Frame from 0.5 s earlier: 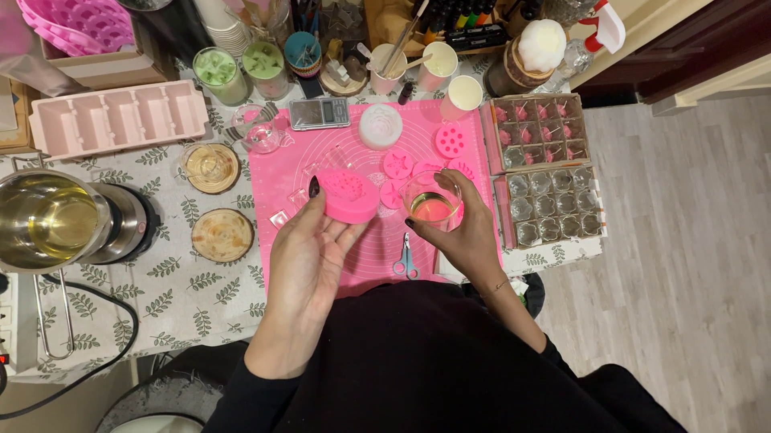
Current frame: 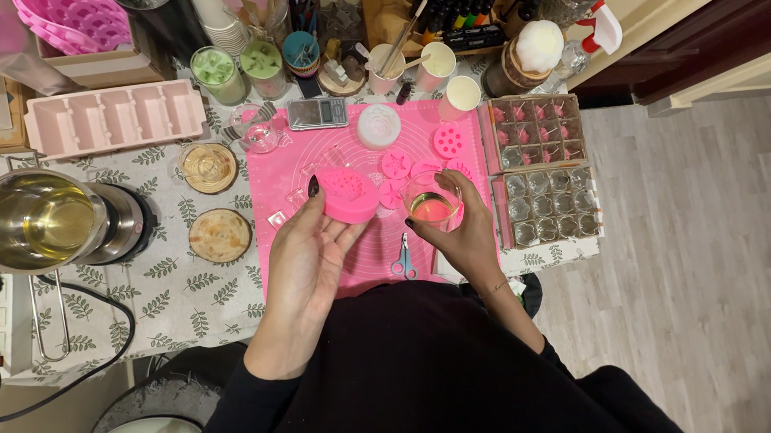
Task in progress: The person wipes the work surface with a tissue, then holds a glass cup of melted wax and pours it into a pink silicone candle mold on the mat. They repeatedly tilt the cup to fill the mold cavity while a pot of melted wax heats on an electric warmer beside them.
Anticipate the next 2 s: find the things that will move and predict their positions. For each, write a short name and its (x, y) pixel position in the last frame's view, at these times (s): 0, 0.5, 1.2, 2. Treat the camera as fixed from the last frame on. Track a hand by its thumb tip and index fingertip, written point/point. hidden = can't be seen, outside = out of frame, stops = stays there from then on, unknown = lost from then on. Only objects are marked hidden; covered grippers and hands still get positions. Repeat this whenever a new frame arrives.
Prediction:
round pink silicone candle mold: (346, 195) (345, 182) (355, 185) (364, 201)
left hand: (315, 196)/(341, 184) (312, 187)/(336, 176) (309, 182)/(343, 175) (317, 181)/(361, 171)

